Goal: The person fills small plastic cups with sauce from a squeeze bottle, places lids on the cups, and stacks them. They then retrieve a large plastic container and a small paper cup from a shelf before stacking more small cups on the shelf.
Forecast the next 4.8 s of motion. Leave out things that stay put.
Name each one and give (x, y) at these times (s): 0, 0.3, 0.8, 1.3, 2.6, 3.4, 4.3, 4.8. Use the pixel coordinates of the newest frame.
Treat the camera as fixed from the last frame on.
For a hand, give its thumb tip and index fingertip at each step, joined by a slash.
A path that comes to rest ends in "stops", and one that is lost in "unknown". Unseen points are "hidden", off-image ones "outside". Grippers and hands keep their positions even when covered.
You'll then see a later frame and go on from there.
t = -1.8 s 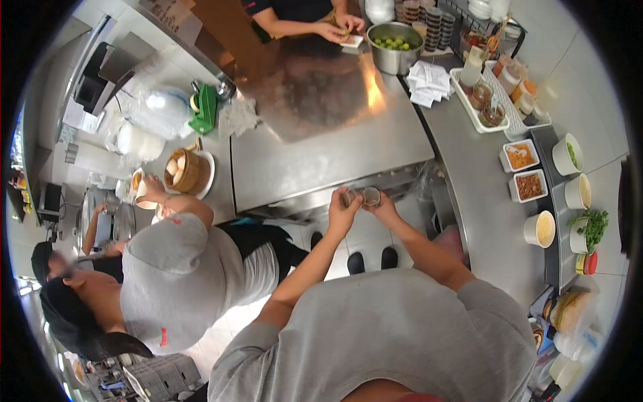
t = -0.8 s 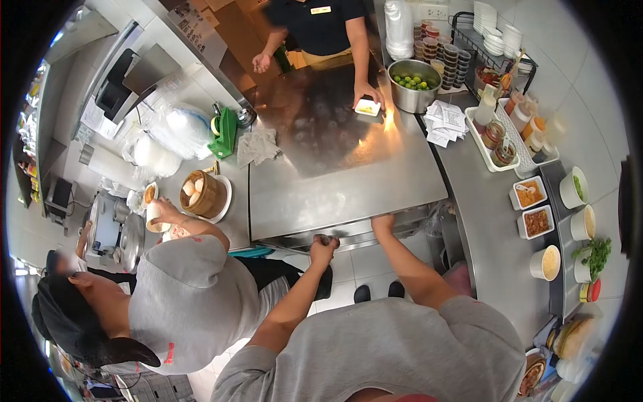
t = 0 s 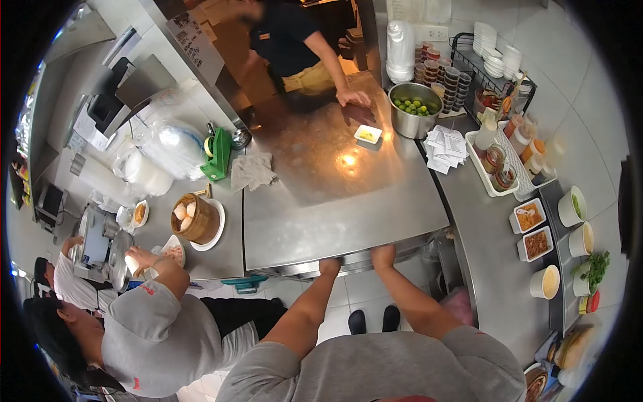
small squeeze bottle of dark sauce: (535, 165) (535, 165) (535, 165) (545, 149) (404, 110) (409, 114) (519, 107) (536, 160)
left hand: (341, 253)/(334, 244) (343, 252)/(338, 247) (344, 253)/(339, 250) (325, 264)/(316, 261) (282, 233)/(280, 242) stops
right hand: (374, 239)/(377, 232) (378, 249)/(383, 245) (504, 190)/(512, 186) (532, 146)/(553, 161) (379, 119)/(382, 115) (381, 120)/(385, 117) (507, 112)/(524, 109) (527, 158)/(543, 164)

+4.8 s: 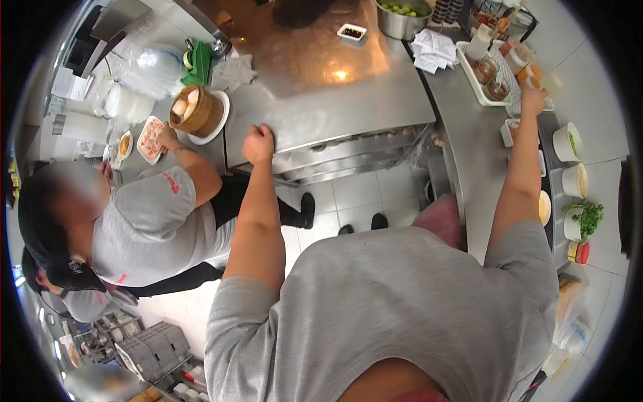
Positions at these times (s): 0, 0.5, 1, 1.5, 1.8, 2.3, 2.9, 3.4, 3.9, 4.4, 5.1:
crumpled grey cloth: hidden hidden hidden hidden hidden hidden hidden hidden hidden outside (477, 399)
left hand: (263, 126)/(261, 135) (309, 161)/(301, 167) (325, 151)/(313, 138) (314, 154)/(301, 145) (311, 136)/(304, 128) (312, 152)/(296, 140) (314, 152)/(322, 157) (315, 122)/(326, 121) (337, 165)/(342, 169) (387, 263)/(380, 257) (452, 350)/(456, 345)
right hand: (523, 79)/(540, 91) (485, 184)/(487, 185) (489, 182)/(490, 182) (487, 183)/(487, 186) (487, 182)/(487, 185) (487, 183)/(488, 184) (481, 238)/(481, 241) (480, 236)/(483, 243) (478, 233)/(480, 236) (440, 295)/(441, 293) outside

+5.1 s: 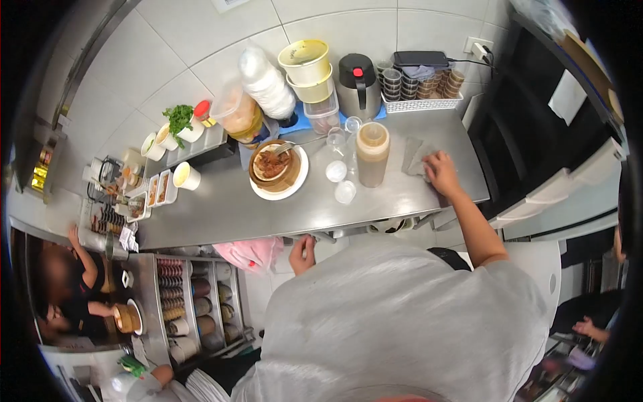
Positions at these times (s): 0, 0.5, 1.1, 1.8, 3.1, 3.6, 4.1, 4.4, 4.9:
large squeeze bottle of brown sauce: (372, 155) (372, 155) (368, 153) (417, 115) (416, 114) (433, 106) (421, 95) (417, 86) (420, 81)
crumpled grey cloth: (418, 159) (436, 148) stops
stack of clear plastic lids: (337, 171) (337, 171) (339, 169) hidden (316, 172) stops
left hand: (307, 240)/(302, 236) (340, 184)/(316, 171) (351, 179)/(329, 163) (337, 177)/(314, 164) (369, 153)/(358, 141) (386, 137)/(383, 126) (386, 140)/(382, 131) (368, 133)/(353, 120) (356, 136)/(339, 129)
right hand: (428, 166)/(427, 160) (403, 175)/(397, 130) (376, 177)/(374, 136) (432, 148)/(435, 134) (430, 99)/(416, 106) (431, 100)/(432, 101) (412, 103)/(428, 91) (408, 95)/(418, 83) (411, 90)/(423, 76)

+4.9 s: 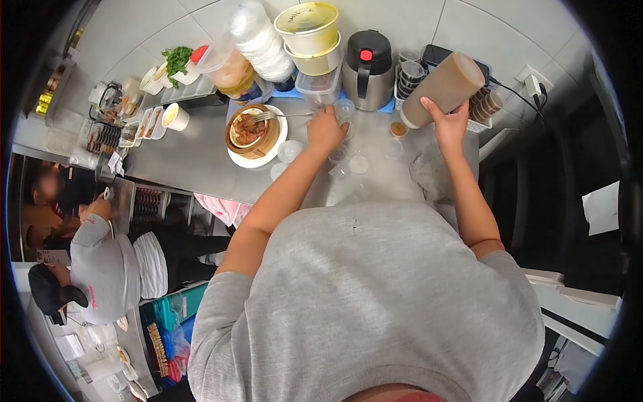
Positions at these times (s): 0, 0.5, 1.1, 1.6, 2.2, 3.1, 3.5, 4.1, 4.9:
large squeeze bottle of brown sauce: (442, 91) (443, 92) (420, 83) (405, 79) (410, 79) (412, 77) (413, 78) (387, 99) (395, 97)
small clear plastic cup: (344, 109) (357, 123) (374, 129) (375, 121) stops
small clear plastic cup: hidden hidden hidden (338, 154) (351, 144) (354, 149) (355, 144) (359, 149) (359, 149)
left hand: (347, 125)/(332, 111) (358, 134)/(346, 125) (366, 130)/(367, 128) (351, 122)/(336, 109) (351, 139)/(342, 135) (351, 158)/(354, 142) (342, 158)/(349, 139) (340, 157)/(346, 139) (337, 162)/(335, 153)
right hand: (424, 99)/(449, 87) (425, 100)/(449, 88) (401, 92)/(427, 77) (387, 90)/(413, 72) (393, 88)/(418, 70) (395, 86)/(420, 70) (396, 86)/(420, 71) (370, 113)/(391, 91) (379, 108)/(398, 88)

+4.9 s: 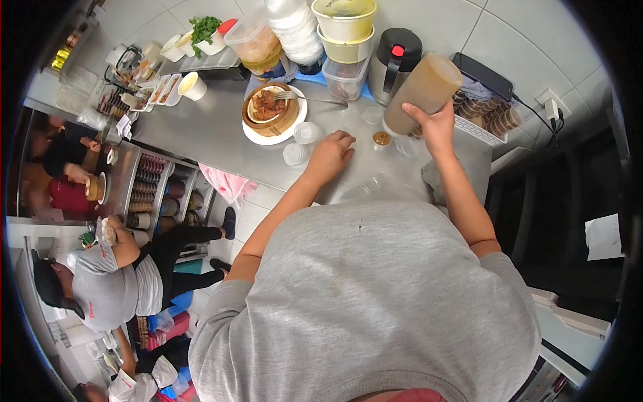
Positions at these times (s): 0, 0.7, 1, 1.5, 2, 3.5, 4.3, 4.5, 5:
large squeeze bottle of brown sauce: (422, 95) (417, 92) (414, 90) (361, 88) (362, 88) (390, 108) (391, 107) (389, 107) (396, 107)
stack of small clear plastic cups: (295, 154) (295, 154) (295, 154) (295, 154) (295, 154) (292, 144) (296, 133) (297, 130) (300, 123)
left hand: (354, 151)/(354, 141) (355, 188)/(355, 178) (341, 194)/(343, 183) (333, 174)/(331, 167) (337, 181)/(342, 177) (307, 145)/(306, 142) (306, 122)/(303, 122) stops
right hand: (406, 103)/(426, 87) (400, 104)/(423, 83) (397, 100)/(420, 81) (348, 106)/(369, 80) (348, 104)/(369, 76) (374, 121)/(395, 91) (376, 120)/(397, 87) (377, 118)/(395, 89) (383, 118)/(401, 94)

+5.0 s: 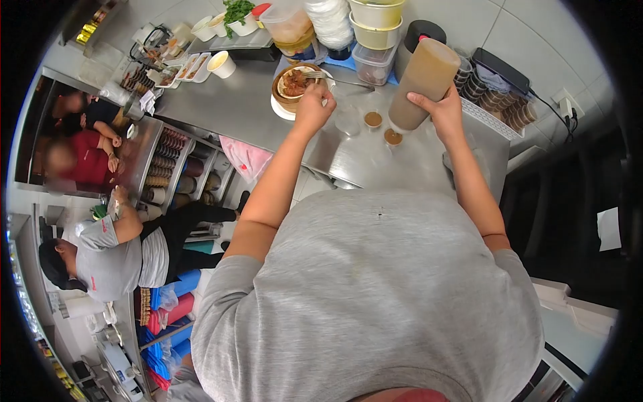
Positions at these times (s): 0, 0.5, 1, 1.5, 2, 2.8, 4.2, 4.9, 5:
large squeeze bottle of brown sauce: (423, 84) (433, 88) (477, 119) (505, 134) (514, 122) (509, 124) stops
stack of small clear plastic cups: (330, 98) (338, 94) (330, 89) (356, 94) (367, 100) (395, 119) (388, 124) (380, 137) (380, 138)
left hand: (332, 99)/(328, 97) (334, 95)/(330, 93) (320, 90)/(321, 93) (353, 98)/(354, 96) (365, 110)/(363, 110) (383, 135)/(378, 131) (381, 132)/(380, 131) (364, 128)/(366, 136) (364, 129)/(365, 138)
right hand: (411, 94)/(427, 76) (428, 90)/(439, 73) (490, 111)/(481, 108) (509, 132)/(495, 125) (508, 131)/(497, 124) (396, 134)/(399, 106) (387, 139)/(381, 106) (372, 149)/(385, 128) (370, 152)/(381, 123)

